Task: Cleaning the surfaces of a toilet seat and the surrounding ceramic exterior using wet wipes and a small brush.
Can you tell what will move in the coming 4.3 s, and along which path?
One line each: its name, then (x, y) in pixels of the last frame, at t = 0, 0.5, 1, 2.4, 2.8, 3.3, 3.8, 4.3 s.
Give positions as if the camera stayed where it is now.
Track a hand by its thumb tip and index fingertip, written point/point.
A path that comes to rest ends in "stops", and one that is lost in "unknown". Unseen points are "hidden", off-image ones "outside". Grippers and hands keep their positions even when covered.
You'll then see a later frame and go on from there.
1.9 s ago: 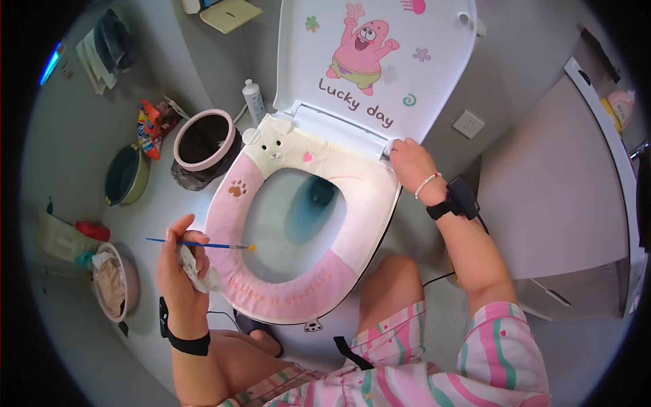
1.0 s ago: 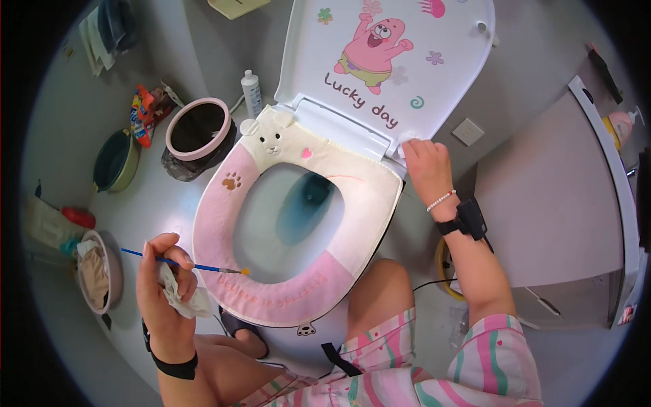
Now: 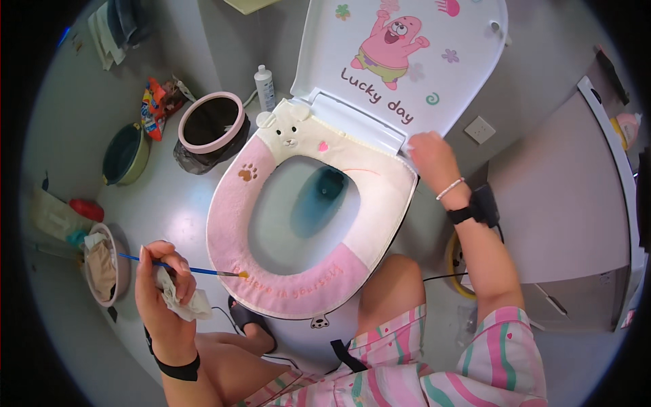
small blue paintbrush: (185, 269) (196, 262) (169, 287) (184, 258) (200, 269) (185, 296) (156, 273) (157, 272)
crumpled white wet wipe: (182, 297) (194, 290) (171, 316) (193, 299) (208, 300) (175, 295) (151, 276) (159, 284)
white wet wipe: (409, 149) (414, 163) (304, 88) (413, 84) (425, 217) (450, 183) (478, 140) (470, 122)
toilet seat with pink and white cover: (308, 212) (308, 212) (308, 212) (308, 212) (305, 213) (298, 213) (356, 41) (380, 48)
left hand: (143, 252)/(168, 249) (153, 241)/(185, 244) (129, 275)/(156, 276) (191, 262)/(193, 261) (217, 271)/(213, 286) (160, 253)/(176, 267) (130, 237)/(153, 241) (133, 237)/(157, 241)
right hand: (416, 152)/(417, 148) (422, 163)/(419, 162) (316, 93)/(310, 86) (425, 110)/(421, 89) (426, 222)/(426, 209) (393, 245)/(397, 229) (473, 119)/(481, 124) (475, 88)/(478, 102)

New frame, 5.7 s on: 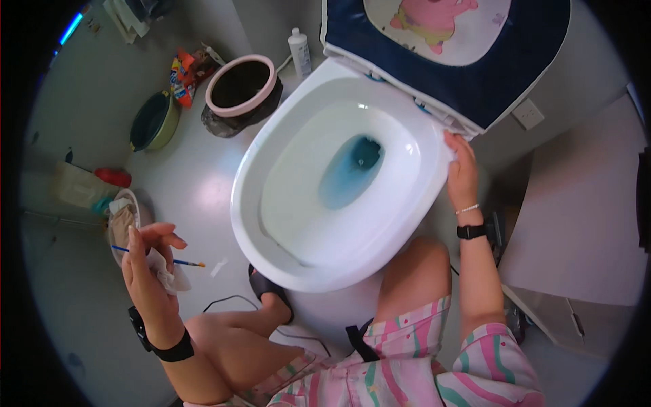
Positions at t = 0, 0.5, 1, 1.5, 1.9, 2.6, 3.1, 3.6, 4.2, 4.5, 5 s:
small blue paintbrush: (159, 256) (176, 242) (187, 232) (193, 242) (192, 253) (222, 266) (216, 275) (217, 279) hidden hidden hidden
crumpled white wet wipe: (168, 273) (179, 252) hidden hidden hidden hidden hidden hidden hidden hidden hidden
white wet wipe: (450, 152) (378, 250) (488, 209) (477, 192) (467, 184) (551, 29) (440, 141) (458, 145) (412, 200) (449, 154) (465, 136)
left hand: (131, 228)/(170, 228) (171, 209)/(193, 218) (196, 191)/(202, 202) (196, 206)/(201, 209) (201, 222)/(199, 233) (219, 233)/(228, 248) (220, 241)/(216, 249) (212, 238)/(214, 241) (209, 237)/(212, 246) stops
right hand: (459, 162)/(448, 139) (392, 270)/(384, 259) (506, 209)/(500, 190) (478, 193)/(480, 185) (483, 176)/(479, 166) (545, 30)/(553, 22) (455, 137)/(437, 133) (433, 167)/(451, 140) (390, 243)/(401, 200) (449, 153)/(443, 142) (443, 150)/(457, 134)

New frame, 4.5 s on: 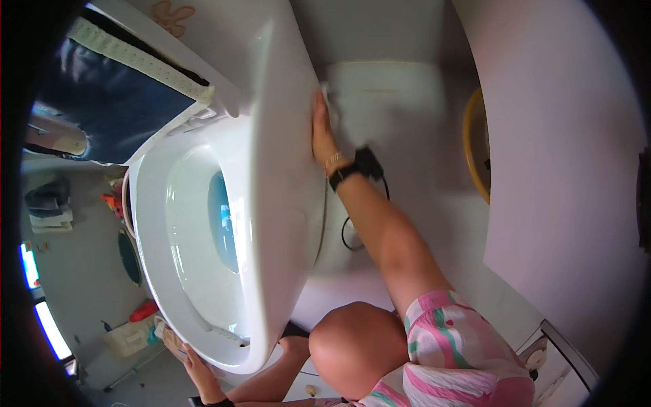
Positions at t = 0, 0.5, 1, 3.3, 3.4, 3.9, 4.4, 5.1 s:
white wet wipe: (328, 102) (305, 74) (324, 240) (336, 86) (336, 100) (334, 279) (429, 107) (414, 100)
left hand: (184, 344)/(198, 343) (185, 345)/(197, 343) (185, 346)/(196, 344) (190, 345)/(204, 345) (190, 347)/(204, 348) (185, 347)/(195, 348) (188, 346)/(199, 346) (203, 356)/(193, 346)
right hand: (317, 106)/(315, 91) (286, 123)/(296, 81) (322, 252)/(322, 238) (343, 100)/(329, 86) (347, 118)/(333, 104) (349, 285)/(334, 276) (394, 114)/(415, 98) (383, 105)/(403, 89)

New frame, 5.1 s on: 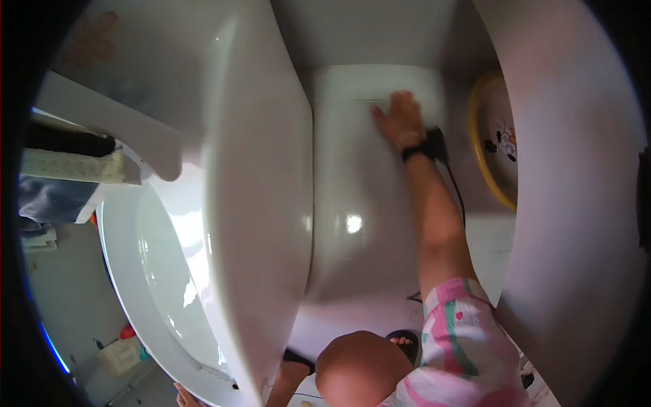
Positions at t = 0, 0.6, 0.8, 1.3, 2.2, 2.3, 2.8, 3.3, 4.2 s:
white wet wipe: (409, 104) (399, 94) (320, 92) (327, 179) (327, 255) (327, 292) (382, 140) (328, 223) (324, 238)
left hand: (192, 390)/(182, 379) (185, 390)/(184, 383) (183, 386)/(183, 381) (181, 384)/(180, 380) (172, 378)/(185, 375) (172, 375)/(185, 372) (172, 379)/(185, 377) stops
right hand: (375, 110)/(396, 92) (371, 105)/(389, 85) (320, 113)/(321, 90) (325, 216)/(317, 188) (331, 290)/(324, 259) (342, 319)/(326, 302) (353, 161)/(358, 134) (332, 267)/(319, 241) (327, 286)/(317, 254)

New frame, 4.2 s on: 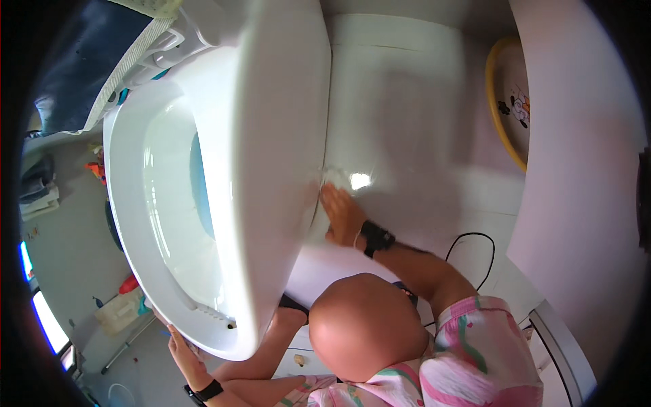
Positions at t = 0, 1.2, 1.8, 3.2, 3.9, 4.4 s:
white wet wipe: (335, 181) (320, 230) (315, 236) (467, 180) (399, 191) (474, 127)
right hand: (333, 230)/(325, 196) (336, 258)/(320, 251) (327, 270)/(314, 251) (456, 192)/(477, 172) (376, 220)/(381, 190) (430, 117)/(467, 112)

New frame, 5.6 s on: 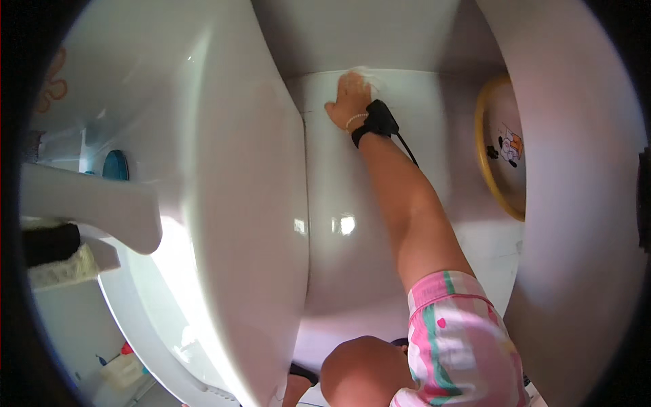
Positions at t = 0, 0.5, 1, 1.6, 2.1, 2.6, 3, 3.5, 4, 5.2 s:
white wet wipe: (360, 78) (419, 54) (309, 78) (319, 164) (337, 300) (416, 99) (321, 194) (368, 231) hidden (268, 341)
left hand: outside/(198, 402) outside/(149, 399) outside/(193, 406) outside (159, 403)/(158, 396) outside/(190, 402) (180, 406)/(187, 405) outside (177, 402)/(195, 402) outside
right hand: (332, 101)/(346, 76) (374, 54)/(409, 46) (309, 99)/(298, 86) (334, 189)/(316, 178) (350, 296)/(336, 288) (398, 114)/(410, 93) (331, 223)/(316, 199) (376, 228)/(360, 222) (350, 235)/(338, 217) (284, 353)/(261, 333)

